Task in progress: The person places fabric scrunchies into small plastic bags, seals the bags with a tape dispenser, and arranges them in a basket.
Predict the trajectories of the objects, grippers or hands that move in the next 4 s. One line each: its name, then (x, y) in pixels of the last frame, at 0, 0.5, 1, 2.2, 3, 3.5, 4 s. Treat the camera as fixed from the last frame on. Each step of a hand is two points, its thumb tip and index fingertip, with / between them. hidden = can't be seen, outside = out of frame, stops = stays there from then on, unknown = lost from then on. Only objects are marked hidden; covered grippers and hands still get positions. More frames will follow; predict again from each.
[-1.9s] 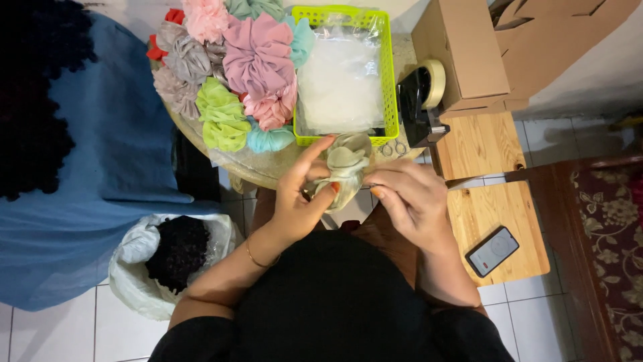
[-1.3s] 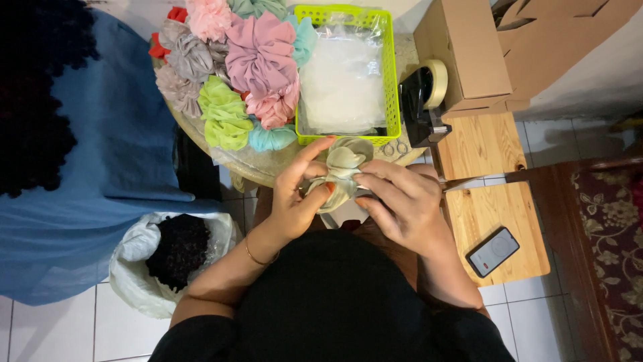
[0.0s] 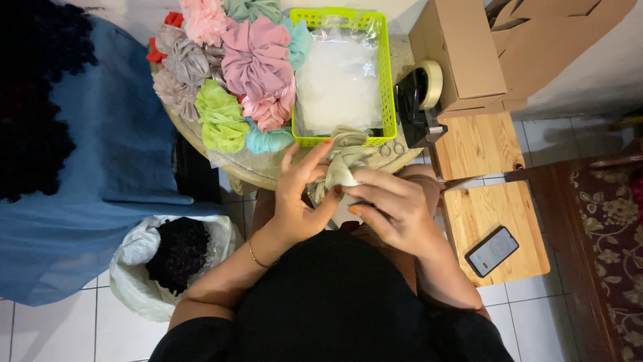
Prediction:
pale sage-cream scrunchie: (342, 163) (344, 158) (343, 172) (342, 171) (335, 172) (335, 174) (338, 177)
left hand: (337, 186)/(330, 140) (334, 184)/(329, 133) (334, 184)/(332, 140) (330, 192)/(330, 140) (325, 178)/(325, 138) (337, 186)/(332, 142) (336, 187)/(333, 146)
right hand: (353, 205)/(348, 191) (349, 216)/(347, 200) (362, 191)/(357, 185) (353, 209)/(344, 195) (369, 189)/(359, 180) (355, 196)/(347, 182) (350, 195)/(345, 184)

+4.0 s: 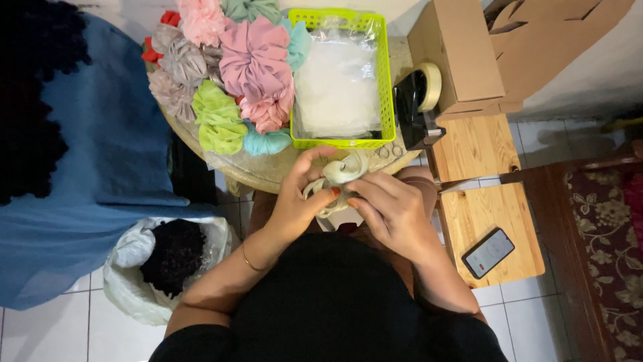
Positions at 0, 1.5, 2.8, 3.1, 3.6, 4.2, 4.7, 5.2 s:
pale sage-cream scrunchie: (339, 179) (342, 166) (335, 166) (330, 164) (336, 168) stops
black thread snips: hidden (371, 205) hidden (354, 197) (361, 198) hidden hidden hidden
left hand: (336, 189)/(333, 148) (335, 186)/(325, 134) (326, 197)/(314, 136) (332, 182)/(315, 131) (330, 188)/(323, 139) stops
right hand: (351, 197)/(346, 186) (354, 207)/(349, 191) (343, 212)/(336, 198) (346, 201)/(344, 183) (350, 203)/(344, 188) (345, 190)/(337, 186) (334, 212)/(332, 197) (350, 199)/(344, 192)

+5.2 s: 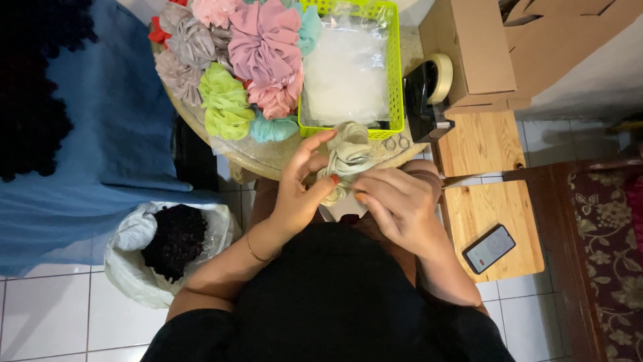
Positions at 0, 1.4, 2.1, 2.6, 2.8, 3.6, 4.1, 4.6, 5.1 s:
pale sage-cream scrunchie: (347, 159) (337, 155) (343, 163) (344, 162) (347, 159) (340, 165) (335, 158) (332, 160) (333, 154)
left hand: (337, 183)/(334, 134) (338, 177)/(334, 133) (338, 175)/(336, 136) (341, 188)/(335, 132) (340, 190)/(337, 132) (337, 181)/(331, 129) (337, 174)/(331, 121) (332, 176)/(326, 129) (327, 176)/(318, 117)
right hand: (359, 193)/(353, 185) (344, 173)/(344, 162) (346, 192)/(341, 177) (375, 191)/(357, 186) (354, 196)/(347, 195) (364, 193)/(355, 180) (346, 200)/(341, 183) (360, 188)/(352, 181) (350, 202)/(341, 189)

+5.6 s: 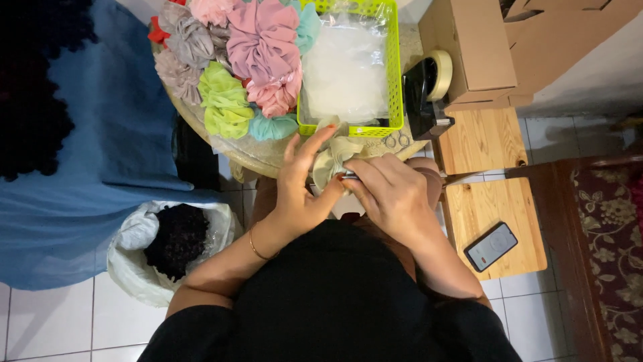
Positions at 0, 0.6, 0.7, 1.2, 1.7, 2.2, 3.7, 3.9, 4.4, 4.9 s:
pale sage-cream scrunchie: (337, 159) (334, 165) (335, 164) (331, 154) (331, 168) (333, 167) (337, 162) (331, 152) (295, 150) (301, 140)
black thread snips: (351, 176) (357, 181) (358, 182) (364, 187) (362, 175) (387, 181) hidden hidden (371, 151) hidden
left hand: (342, 177)/(333, 127) (329, 177)/(332, 130) (333, 178)/(334, 135) (339, 188)/(343, 174) (331, 173)/(327, 152) (315, 174)/(321, 132) (303, 156)/(326, 128) (322, 150)/(323, 141) (271, 132)/(281, 134) (270, 124)/(283, 129)
right hand: (345, 179)/(347, 164) (345, 187)/(343, 170) (353, 178)/(346, 167) (358, 192)/(351, 179) (356, 180)/(351, 161) (370, 185)/(359, 176) (356, 152)/(355, 140) (359, 141)/(358, 126) (352, 145)/(350, 125) (329, 155)/(323, 146)

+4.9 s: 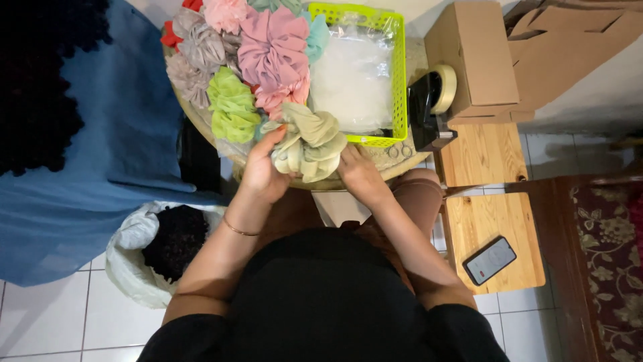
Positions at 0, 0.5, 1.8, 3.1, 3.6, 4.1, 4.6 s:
pale sage-cream scrunchie: (309, 143) (332, 135) (317, 135) (427, 151) (425, 156) (423, 160) (426, 165)
left hand: (280, 125)/(292, 131) (315, 124)/(338, 114) (298, 122)/(322, 124) (363, 74)/(356, 45) (357, 56)/(358, 34) (341, 51)/(343, 45) (362, 37)/(374, 17)
right hand: (335, 158)/(330, 150) (311, 181)/(322, 109) (310, 195)/(323, 127) (448, 152)/(450, 139) (444, 157)/(442, 147) (442, 160)/(440, 150) (445, 165)/(443, 154)

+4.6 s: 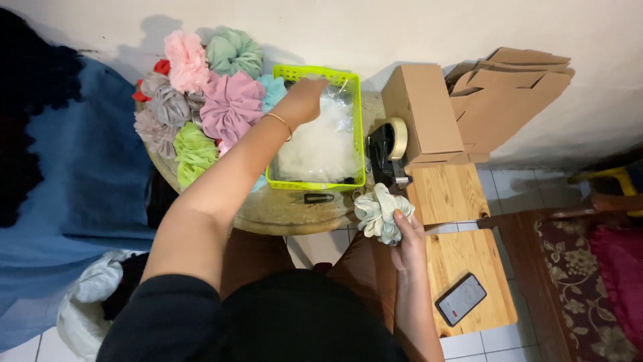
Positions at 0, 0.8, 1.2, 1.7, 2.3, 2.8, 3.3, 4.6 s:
pale sage-cream scrunchie: (382, 214) (368, 214) (321, 225) (318, 204) (326, 210) (354, 213) (354, 162) (340, 162)
small clear plastic bag: (320, 129) (298, 144) (294, 170) (301, 171) (314, 174) (320, 166) (315, 170) (316, 177)
left hand: (316, 100)/(326, 83) (290, 127)/(299, 88) (297, 160)/(308, 114) (290, 144)/(302, 159) (300, 162)/(297, 154) (291, 151)/(307, 142) (315, 161)/(320, 153) (333, 164)/(329, 159)
right hand: (399, 214)/(398, 203) (384, 216)/(381, 195) (325, 228)/(311, 212) (319, 211)/(312, 193) (316, 211)/(313, 192) (351, 212)/(357, 180) (353, 178)/(365, 158) (348, 166)/(339, 157)

